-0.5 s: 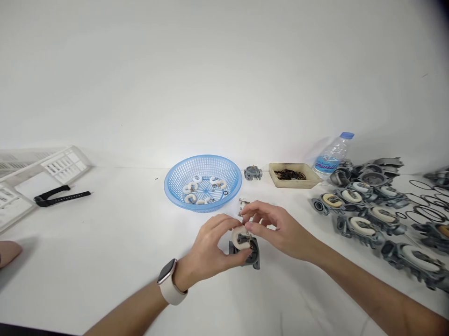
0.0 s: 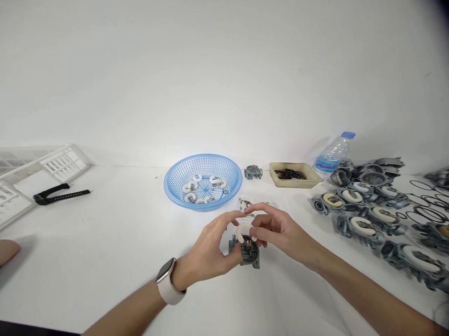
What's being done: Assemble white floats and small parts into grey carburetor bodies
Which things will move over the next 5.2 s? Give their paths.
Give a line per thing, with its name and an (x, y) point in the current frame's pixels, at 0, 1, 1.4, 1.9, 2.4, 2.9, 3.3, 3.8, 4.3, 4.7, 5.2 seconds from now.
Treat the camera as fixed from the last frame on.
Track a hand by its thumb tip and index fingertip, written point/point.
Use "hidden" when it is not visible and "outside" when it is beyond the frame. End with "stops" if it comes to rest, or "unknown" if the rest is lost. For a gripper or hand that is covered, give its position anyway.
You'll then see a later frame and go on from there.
white plastic float: (245, 231) (237, 243) stops
left hand: (237, 246)/(246, 215) (236, 266)/(241, 240) (240, 261)/(242, 241) (246, 258)/(241, 245) (248, 260)/(239, 242) (248, 258)/(239, 244) (248, 259)/(242, 240) (251, 264)/(242, 242) (241, 254)/(243, 240) (241, 255)/(243, 241) (246, 256)/(245, 243)
right hand: (249, 229)/(244, 218) (237, 234)/(229, 240) (250, 238)/(240, 235) (258, 272)/(252, 239) (252, 266)/(246, 241) (252, 264)/(245, 241) (265, 254)/(257, 235) (284, 214)/(277, 216) (262, 214)/(263, 211) (257, 214)/(258, 209) (255, 229)/(253, 230)

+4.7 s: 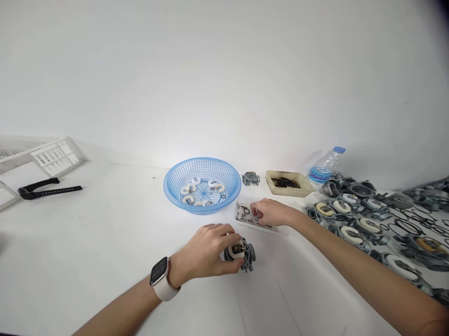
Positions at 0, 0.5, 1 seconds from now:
left hand: (240, 259)/(242, 245) (245, 261)/(243, 247) (250, 262)/(246, 244)
right hand: (254, 219)/(254, 215) (254, 234)/(251, 234) (247, 237)/(245, 238)

